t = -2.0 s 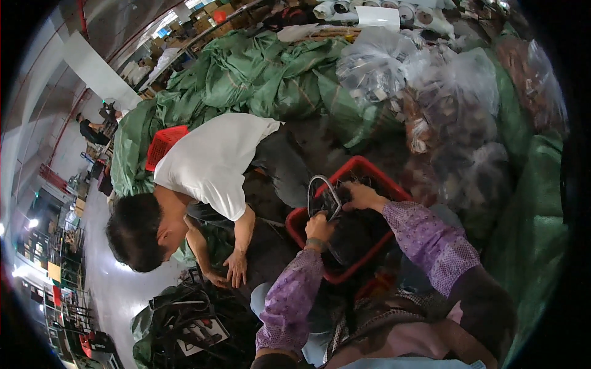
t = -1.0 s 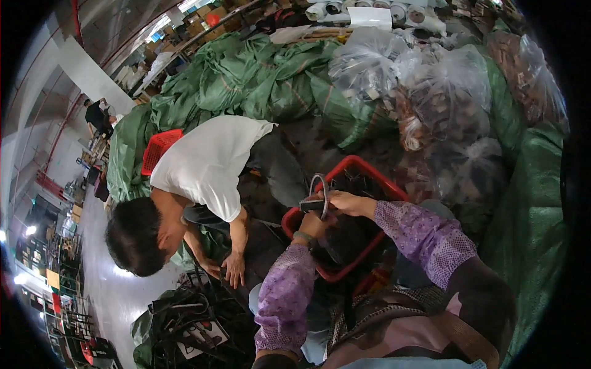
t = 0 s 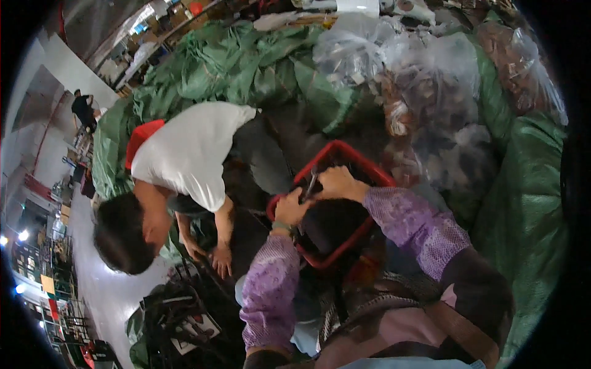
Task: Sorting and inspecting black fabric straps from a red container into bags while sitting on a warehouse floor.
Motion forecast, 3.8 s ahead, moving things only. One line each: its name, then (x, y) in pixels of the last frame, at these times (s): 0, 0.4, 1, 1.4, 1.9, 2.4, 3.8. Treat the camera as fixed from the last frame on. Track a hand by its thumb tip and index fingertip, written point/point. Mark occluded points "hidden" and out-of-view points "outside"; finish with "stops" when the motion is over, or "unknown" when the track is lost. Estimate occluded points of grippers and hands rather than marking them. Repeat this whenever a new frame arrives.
long dark fabric strap: (309, 186) (284, 175) (316, 183) (365, 179) (336, 209) (334, 191) (323, 225)
left hand: (311, 198)/(302, 189) (293, 181)/(299, 189) (314, 201)/(316, 196) (332, 228)/(343, 216) (295, 206)/(300, 191) (322, 198)/(315, 194) (304, 188)/(307, 184)
right hand: (320, 198)/(326, 181) (331, 200)/(317, 170) (328, 176)/(333, 162) (317, 170)/(318, 176) (317, 183)/(315, 176) (328, 152)/(332, 153) (325, 204)/(323, 189)

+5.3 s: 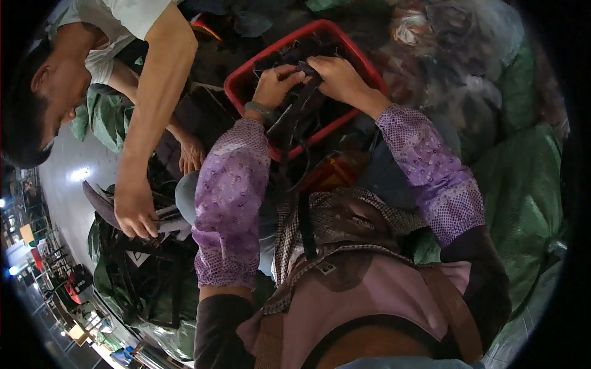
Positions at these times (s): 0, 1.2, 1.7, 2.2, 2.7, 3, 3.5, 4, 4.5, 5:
long dark fabric strap: (295, 111) (302, 97) (319, 97) (299, 107) (304, 108) (299, 110) (313, 113) (312, 108) (296, 115) (312, 118)
small dark fabric pieces: hidden hidden hidden hidden (298, 66) (278, 83) (294, 60) (298, 78) (288, 76) (293, 65)
left hand: (302, 75)/(302, 68) (302, 91)/(297, 78) (304, 88)/(307, 81) (320, 96)/(310, 64) (296, 76)/(294, 65) (271, 68)/(273, 66) (295, 74)/(290, 59) (308, 87)/(307, 69) (292, 81)/(284, 70) (287, 63)/(286, 61)
right hand: (311, 79)/(311, 64) (311, 61)/(320, 56) (329, 52)/(338, 49) (307, 57)/(313, 47) (316, 70)/(308, 52) (302, 77)/(312, 67) (312, 75)/(311, 62) (314, 66)/(314, 53) (308, 65)/(315, 57) (305, 88)/(302, 60)

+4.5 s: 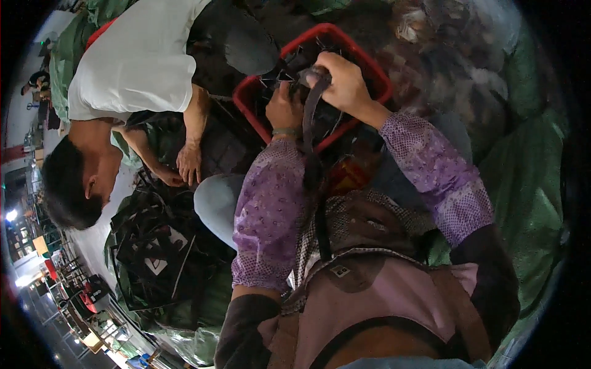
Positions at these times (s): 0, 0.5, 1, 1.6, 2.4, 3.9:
long dark fabric strap: (307, 125) (324, 126) (310, 128) (313, 130) (305, 122) (317, 111)
small dark fabric pieces: (297, 86) (302, 75) (294, 82) (295, 82) hidden hidden
left hand: (302, 90)/(294, 79) (296, 74)/(294, 70) (289, 77)/(287, 74) (304, 82)/(291, 78) (351, 218)/(353, 215) (349, 232)/(352, 217)
right hand: (316, 74)/(322, 66) (315, 97)/(310, 69) (317, 100)/(320, 89) (330, 101)/(324, 89) (307, 73)/(316, 63) (320, 61)/(332, 56)

